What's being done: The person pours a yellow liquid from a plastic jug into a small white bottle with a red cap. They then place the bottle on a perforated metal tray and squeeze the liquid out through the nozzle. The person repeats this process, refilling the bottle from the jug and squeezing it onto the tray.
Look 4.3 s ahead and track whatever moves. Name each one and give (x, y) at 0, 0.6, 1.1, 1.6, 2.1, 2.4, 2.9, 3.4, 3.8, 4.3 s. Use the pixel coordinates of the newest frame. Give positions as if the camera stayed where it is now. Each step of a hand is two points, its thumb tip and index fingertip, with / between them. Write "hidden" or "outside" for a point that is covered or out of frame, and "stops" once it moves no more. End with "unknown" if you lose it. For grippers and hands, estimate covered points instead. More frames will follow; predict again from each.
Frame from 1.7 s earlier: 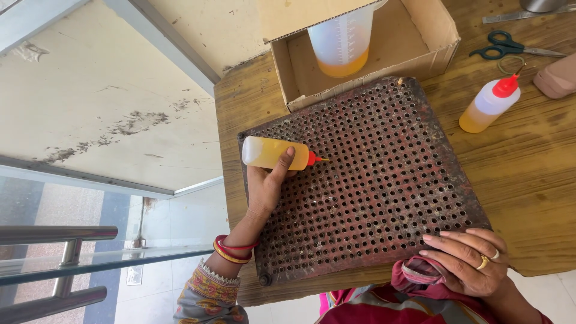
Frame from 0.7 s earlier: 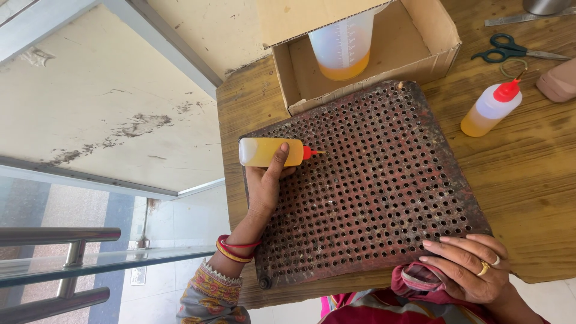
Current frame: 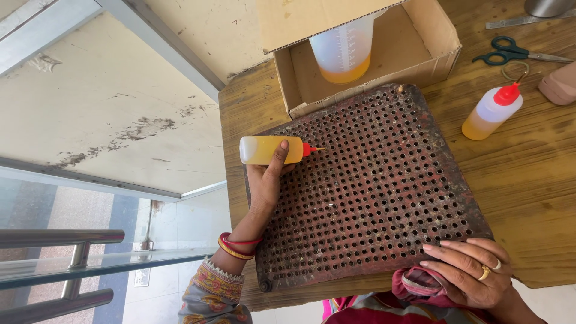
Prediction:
small squeeze bottle with red cap: (275, 150) (274, 145) (273, 139) (273, 138) (270, 132) (271, 128) (267, 126) (268, 125) (262, 126) (263, 128)
left hand: (283, 144)/(283, 143) (282, 138)/(282, 137) (281, 134)/(280, 132) (282, 132)/(279, 130) (277, 126)/(275, 124) (278, 121)/(277, 120) (276, 118)/(274, 117) (276, 117)/(274, 116) (269, 118)/(266, 117) (271, 120)/(267, 118)
right hand: (429, 276)/(425, 261) (429, 276)/(425, 261) (431, 278)/(425, 262) (431, 276)/(425, 263) (433, 277)/(424, 263) (433, 279)/(425, 264) (435, 294)/(424, 264) (436, 287)/(424, 264) (437, 297)/(423, 263) (431, 274)/(422, 261)

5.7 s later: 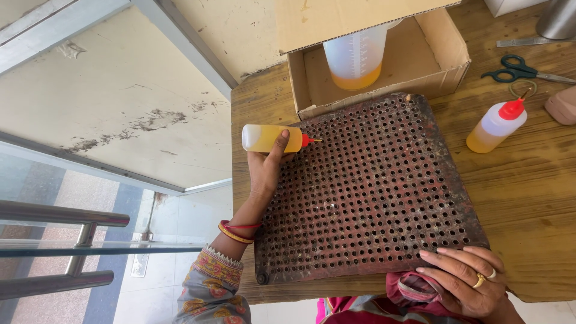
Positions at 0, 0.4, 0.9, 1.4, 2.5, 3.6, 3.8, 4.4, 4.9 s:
small squeeze bottle with red cap: (275, 139) (276, 139) (276, 142) (277, 147) (279, 152) (280, 164) (280, 165) (280, 169) (281, 174)
left hand: (283, 133)/(280, 130) (285, 134)/(284, 132) (285, 137)/(284, 136) (285, 142)/(284, 140) (289, 148)/(288, 147) (289, 160)/(290, 158) (290, 161)/(290, 157) (291, 166)/(290, 163) (291, 172)/(291, 169)

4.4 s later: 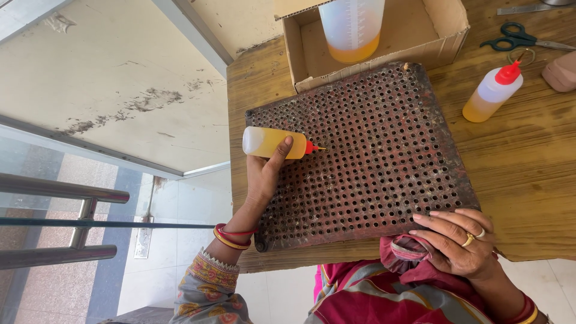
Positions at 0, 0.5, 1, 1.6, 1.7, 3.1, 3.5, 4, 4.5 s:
small squeeze bottle with red cap: (277, 144) (278, 149) (278, 154) (279, 158) (279, 160) (281, 173) (281, 175) (284, 182) (282, 185)
left hand: (288, 139)/(287, 138) (289, 145)/(289, 144) (289, 151)/(289, 149) (291, 156)/(291, 154) (290, 158)/(290, 155) (293, 172)/(291, 166) (293, 174)/(291, 169) (295, 183)/(294, 175) (295, 187)/(294, 179)

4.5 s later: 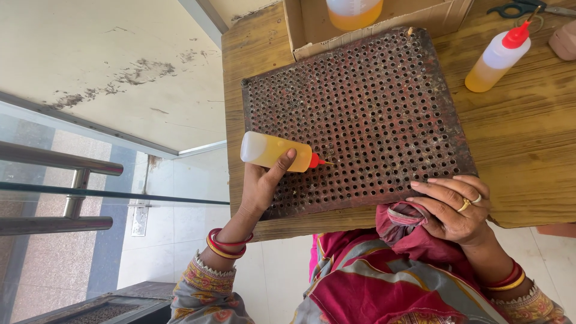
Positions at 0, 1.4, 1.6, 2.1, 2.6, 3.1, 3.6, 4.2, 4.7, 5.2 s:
small squeeze bottle with red cap: (279, 152) (283, 163) (285, 165) (285, 168) (286, 172) (289, 175) (282, 174) (282, 176) (280, 173) (279, 169)
left hand: (292, 153)/(290, 147) (296, 165)/(294, 157) (298, 168)/(297, 159) (299, 172)/(296, 162) (300, 176)/(296, 165) (302, 180)/(296, 166) (296, 182)/(292, 168) (296, 181)/(291, 169) (293, 177)/(289, 165) (292, 172)/(289, 162)

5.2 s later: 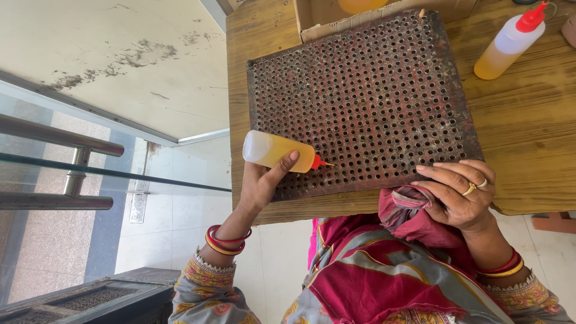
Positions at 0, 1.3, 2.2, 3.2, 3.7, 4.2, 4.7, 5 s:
small squeeze bottle with red cap: (282, 152) (278, 144) (276, 140) (274, 130) (275, 128) (275, 122) (274, 118) (274, 116)
left hand: (295, 156)/(292, 147) (291, 145)/(287, 138) (289, 139)/(287, 134) (286, 129)/(284, 124) (286, 126)/(285, 122) (287, 119)/(286, 116) (286, 114)/(285, 112) (285, 112)/(284, 110)

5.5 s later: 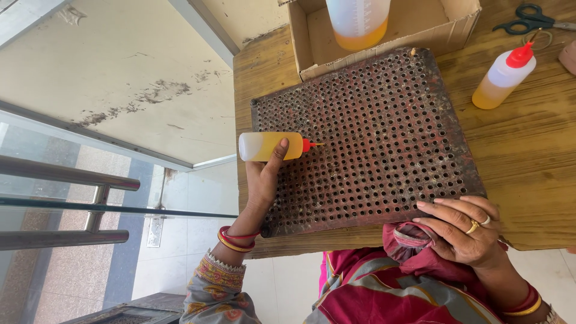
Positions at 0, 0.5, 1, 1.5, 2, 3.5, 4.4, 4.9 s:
small squeeze bottle with red cap: (274, 146) (273, 140) (274, 136) (273, 130) (272, 124) (270, 115) (269, 109) (269, 104)
left hand: (283, 142)/(286, 139) (284, 135)/(286, 133) (285, 132)/(287, 130) (283, 124)/(286, 124) (281, 119)/(283, 119) (280, 108)/(280, 111) (280, 103)/(277, 102) (279, 96)/(274, 96)

